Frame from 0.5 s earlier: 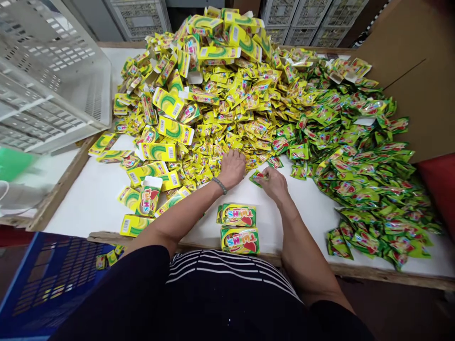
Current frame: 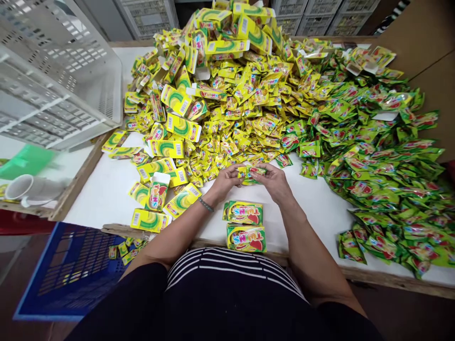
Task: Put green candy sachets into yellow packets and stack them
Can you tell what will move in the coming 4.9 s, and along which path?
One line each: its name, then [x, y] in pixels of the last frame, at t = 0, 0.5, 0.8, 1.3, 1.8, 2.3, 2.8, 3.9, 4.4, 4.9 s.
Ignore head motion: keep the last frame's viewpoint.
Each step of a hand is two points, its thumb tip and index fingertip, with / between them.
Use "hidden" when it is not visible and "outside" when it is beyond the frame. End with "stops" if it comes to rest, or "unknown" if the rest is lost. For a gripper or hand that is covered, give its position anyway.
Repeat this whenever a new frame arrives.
yellow candy packet: [151, 221] [151, 221] [151, 221] [151, 221] [229, 165] [233, 174] [244, 181] [237, 183] [233, 178] [232, 185]
yellow candy packet: [158, 193] [158, 193] [158, 193] [195, 224] [201, 221] stops
green candy sachet: [256, 173] [248, 182] [252, 182] [261, 176] [268, 168] [266, 170] [280, 163] [248, 170] hidden hidden
yellow candy sachet: [243, 173] [239, 178] [243, 187] [250, 180] [255, 173] [249, 172] [266, 167] hidden hidden hidden
left hand: [249, 181]/[249, 168] [246, 177]/[237, 176] [228, 187]/[222, 174] [200, 206]/[196, 194] [223, 169]/[215, 155] [247, 167]/[243, 170] [247, 182]/[238, 173] [246, 185]/[242, 176] [240, 171]/[231, 158] [240, 174]/[229, 166]
right hand: [250, 175]/[253, 168] [244, 179]/[242, 173] [241, 183]/[245, 182] [248, 174]/[253, 171] [259, 166]/[262, 163] [255, 169]/[256, 165] [266, 162]/[269, 158] [247, 171]/[246, 173] [246, 170]/[244, 164] [242, 173]/[237, 172]

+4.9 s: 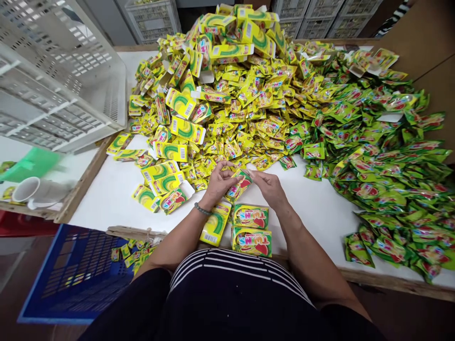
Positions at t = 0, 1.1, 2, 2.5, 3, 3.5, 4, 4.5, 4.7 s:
yellow candy packet: [238, 187] [238, 187] [258, 217] stops
yellow candy packet: [215, 224] [215, 224] [217, 222] [224, 192] [230, 175] [243, 184] [249, 184] [255, 184] [248, 185]
green candy sachet: [287, 163] [287, 163] [268, 164] [259, 165] [274, 168] [284, 166] [271, 174] [263, 168] [259, 171]
left hand: [245, 176]/[233, 167] [245, 174]/[235, 165] [223, 221]/[211, 203] [225, 185]/[216, 176] [226, 178]/[227, 169] [242, 182]/[237, 168] [248, 181]/[236, 183] [256, 182]/[251, 174] [253, 180]/[247, 173]

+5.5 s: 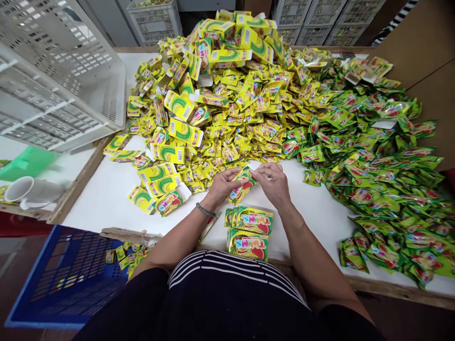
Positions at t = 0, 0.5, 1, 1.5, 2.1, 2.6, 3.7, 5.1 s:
yellow candy packet: [241, 187] [238, 183] [238, 188] [240, 188] [238, 186] [255, 224] [255, 218] [255, 218]
yellow candy packet: [209, 226] [209, 226] [209, 226] [209, 226] [209, 226] [209, 226] [226, 189] [230, 188]
green candy sachet: hidden hidden hidden hidden hidden hidden [287, 181] [245, 176]
yellow candy sachet: hidden hidden hidden hidden hidden [267, 162] [268, 182] hidden
left hand: [248, 182]/[244, 172] [242, 171]/[237, 164] [243, 176]/[233, 168] [245, 178]/[240, 170] [242, 174]/[237, 166] [264, 211]/[266, 200] [231, 186]/[220, 182] [237, 180]/[232, 177]
right hand: [251, 171]/[251, 176] [244, 177]/[240, 178] [245, 175]/[242, 176] [248, 179]/[246, 178] [248, 179]/[240, 168] [266, 162]/[262, 161] [290, 179]/[288, 173] [242, 174]/[248, 177]

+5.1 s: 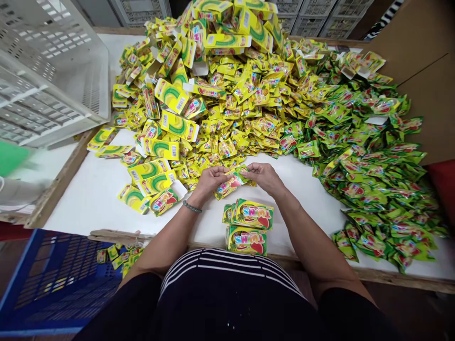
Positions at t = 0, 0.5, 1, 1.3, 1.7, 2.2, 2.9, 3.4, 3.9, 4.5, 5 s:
yellow candy sachet: hidden [258, 175] [243, 177] [239, 176] [242, 173] [239, 167] hidden hidden hidden hidden hidden
left hand: [236, 177]/[229, 174] [232, 177]/[225, 174] [238, 184]/[236, 178] [239, 186]/[237, 178] [239, 182]/[238, 172] [236, 178]/[235, 164] [240, 185]/[241, 175] [239, 186]/[241, 175] [235, 177]/[229, 168] [232, 175]/[225, 165] [233, 175]/[224, 167]
right hand: [241, 171]/[245, 174] [254, 170]/[262, 171] [238, 178]/[240, 177] [238, 176]/[242, 170] [241, 172]/[246, 167] [240, 166]/[243, 164] [237, 171]/[243, 166] [240, 177]/[238, 162] [243, 166]/[242, 154] [235, 175]/[231, 166] [235, 169]/[235, 167]

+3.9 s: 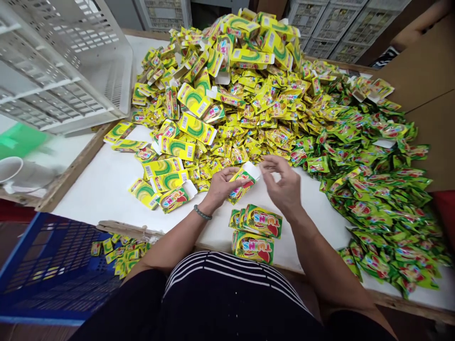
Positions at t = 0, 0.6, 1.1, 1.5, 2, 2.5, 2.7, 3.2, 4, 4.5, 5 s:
yellow candy packet: [242, 183] [241, 185] [242, 187] [240, 189] [269, 212] [237, 229] [232, 226] [217, 227] [77, 295] hidden hidden
yellow candy packet: [176, 198] [176, 198] [176, 198] [176, 198] [176, 198] [176, 198] [176, 198] [176, 198] [176, 198] [176, 198] [187, 198]
stack of yellow candy packets: [254, 248] [254, 248] [254, 248] [254, 248] [254, 248] [245, 250] [244, 248] [236, 244] [87, 326] hidden hidden
left hand: [249, 181]/[242, 172] [247, 178]/[239, 168] [247, 179]/[238, 170] [245, 175]/[237, 169] [277, 219]/[277, 207] [243, 244]/[259, 230] [235, 242]/[248, 227] [226, 242]/[235, 221] [64, 304]/[73, 278] [166, 219]/[156, 199] [195, 206]/[183, 186]
right hand: [258, 171]/[257, 160] [249, 179]/[245, 170] [249, 173]/[247, 171] [249, 180]/[240, 173] [282, 236]/[279, 236] [247, 255]/[257, 235] [245, 249]/[255, 223] [234, 246]/[246, 207] [69, 322]/[77, 272] [215, 193]/[216, 179] [340, 183]/[351, 177]

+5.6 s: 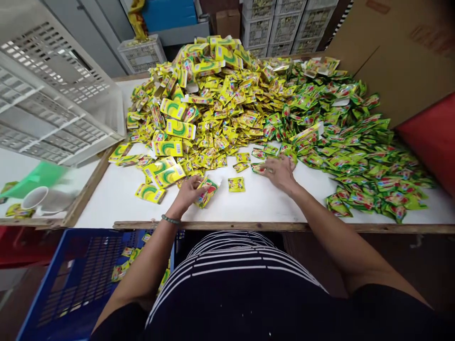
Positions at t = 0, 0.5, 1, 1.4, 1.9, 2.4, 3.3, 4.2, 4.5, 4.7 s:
yellow candy packet: [202, 184] [218, 180] [216, 182] [220, 185] [213, 180] [218, 184] [222, 183] stops
green candy sachet: [260, 169] [255, 167] [230, 166] [231, 172] [220, 167] hidden hidden hidden hidden hidden
yellow candy sachet: [237, 185] [237, 185] [237, 185] [237, 185] [234, 184] [229, 168] hidden hidden hidden hidden
right hand: [260, 172]/[260, 168] [252, 169]/[258, 163] [231, 167]/[232, 165] [229, 174]/[228, 170] [233, 188]/[240, 183] [228, 172]/[230, 173] [228, 171]/[225, 166] [222, 172]/[224, 174] [223, 168]/[222, 167] [224, 170]/[224, 170]

